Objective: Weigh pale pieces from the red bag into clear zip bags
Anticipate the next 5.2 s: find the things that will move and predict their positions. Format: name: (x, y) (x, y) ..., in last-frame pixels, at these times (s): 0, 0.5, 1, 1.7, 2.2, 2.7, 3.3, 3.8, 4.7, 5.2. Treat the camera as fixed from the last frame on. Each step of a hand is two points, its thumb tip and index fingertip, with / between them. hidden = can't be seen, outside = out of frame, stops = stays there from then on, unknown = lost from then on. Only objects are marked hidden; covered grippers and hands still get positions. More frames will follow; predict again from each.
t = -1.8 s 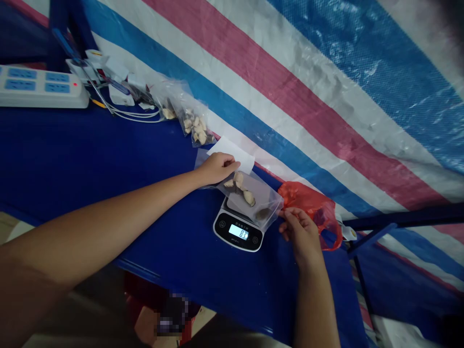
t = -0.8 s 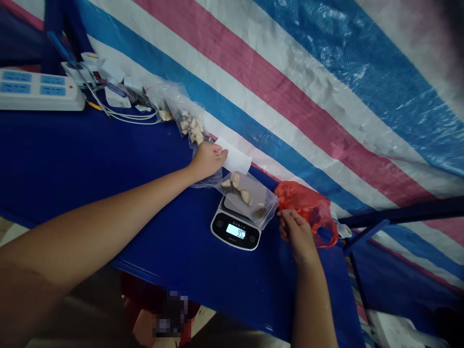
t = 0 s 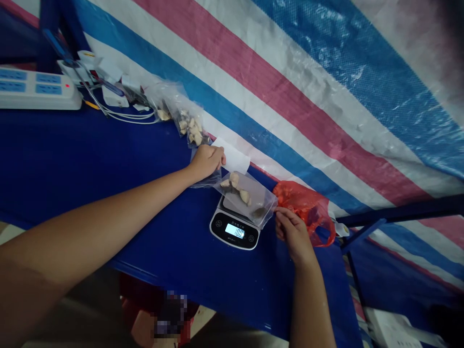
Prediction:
clear zip bag: (247, 198) (247, 197) (249, 193) (275, 183) (255, 197) (255, 197) (255, 197) (250, 190) (203, 129) (203, 129)
clear zip bag: (208, 177) (208, 177) (208, 177) (208, 177) (208, 177) (208, 177) (208, 177) (208, 177) (207, 171) (215, 168)
left hand: (224, 150)/(222, 166) (222, 154)/(218, 169) (224, 149)/(220, 168) (224, 150)/(220, 168) (225, 150)/(220, 168) (227, 149)/(219, 148) (234, 154)/(216, 160) (288, 204)/(291, 204) (208, 190)/(209, 188) (219, 166)/(218, 169)
right hand: (276, 211)/(273, 212) (273, 213)/(270, 211) (266, 193)/(265, 205) (289, 157)/(308, 174) (302, 199)/(296, 213) (294, 201)/(289, 210) (291, 201)/(294, 217) unknown

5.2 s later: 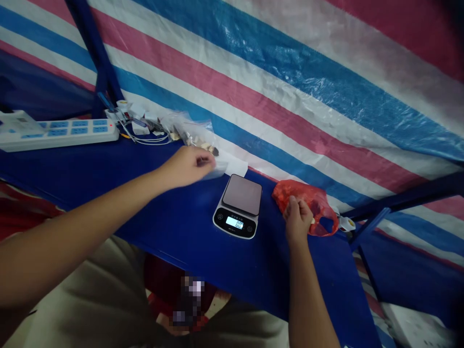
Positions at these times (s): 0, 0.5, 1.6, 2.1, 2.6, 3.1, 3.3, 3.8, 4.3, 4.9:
clear zip bag: (212, 169) (236, 196) (245, 195) (257, 198) (259, 198) (259, 195) (244, 199) (241, 198) (236, 196) (242, 199)
pale pieces with dark rind: hidden hidden hidden hidden hidden hidden hidden (303, 218) (307, 217) (286, 208)
left hand: (215, 167)/(214, 170) (244, 211)/(252, 206) (257, 212)/(274, 184) (251, 208)/(268, 181) (253, 216)/(272, 182) (247, 211)/(264, 169) (259, 220)/(284, 191) (258, 217)/(276, 197) (257, 208)/(266, 190) (265, 217)/(273, 193)

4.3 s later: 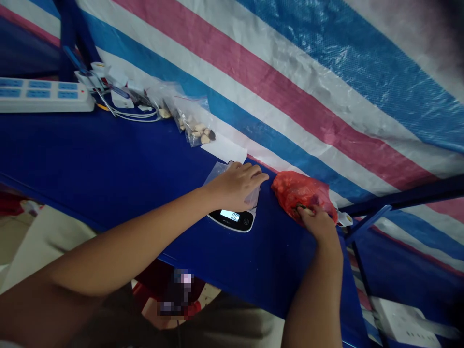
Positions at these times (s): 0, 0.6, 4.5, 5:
pale pieces with dark rind: (306, 211) (288, 201) hidden hidden
left hand: (256, 200)/(267, 180) (263, 210)/(275, 184) (257, 194)/(270, 181) (257, 196)/(270, 181)
right hand: (300, 208)/(306, 207) (280, 200)/(290, 202) unknown

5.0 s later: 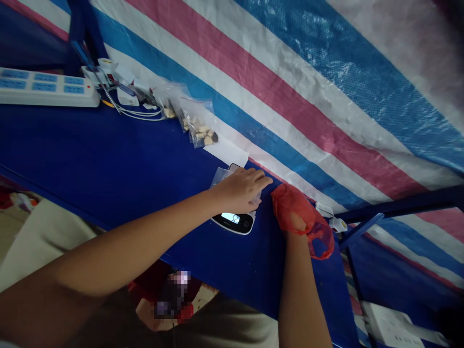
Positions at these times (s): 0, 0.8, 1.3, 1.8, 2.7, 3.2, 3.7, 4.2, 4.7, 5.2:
clear zip bag: (236, 189) (248, 190) stops
small dark slice: hidden (338, 206) (280, 203) (288, 199) (248, 198) (248, 198) (248, 198) (248, 198) (248, 198) hidden
pale slice with dark edge: hidden hidden hidden hidden hidden (290, 207) (285, 206) (280, 204) (257, 195) (257, 195)
left hand: (259, 199)/(271, 185) (261, 199)/(284, 185) (226, 153)/(218, 159) (228, 157)/(219, 162) (228, 158)/(220, 163) (227, 158)/(220, 163) (227, 158)/(219, 163) (228, 158)/(220, 163) (227, 158)/(220, 163) (227, 151)/(219, 150)

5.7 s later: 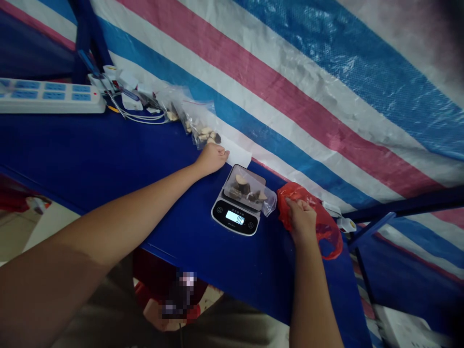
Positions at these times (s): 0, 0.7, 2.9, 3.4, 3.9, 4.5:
left hand: (229, 151)/(215, 155) (230, 154)/(219, 157) (226, 155)/(230, 160) stops
right hand: (286, 198)/(302, 212) (279, 198)/(288, 210) unknown

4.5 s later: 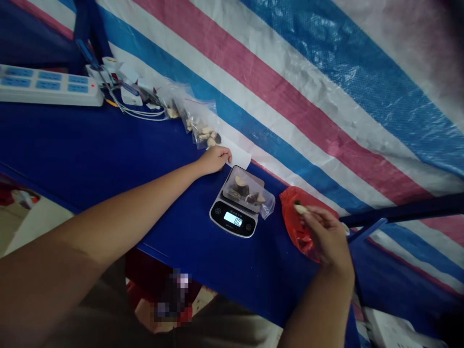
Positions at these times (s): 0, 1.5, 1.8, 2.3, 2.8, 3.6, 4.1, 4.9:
clear zip bag: (249, 192) (249, 192) (249, 192) (249, 192) (249, 194) (261, 183) (256, 190) (256, 190)
small pale slice: (300, 209) (261, 209) (261, 209) (261, 209) (261, 209) hidden hidden hidden
right hand: (308, 214)/(310, 209) (284, 206)/(284, 206) (283, 206)/(283, 207) (281, 206)/(279, 207) (281, 200)/(274, 207) (270, 157)/(282, 177) unknown

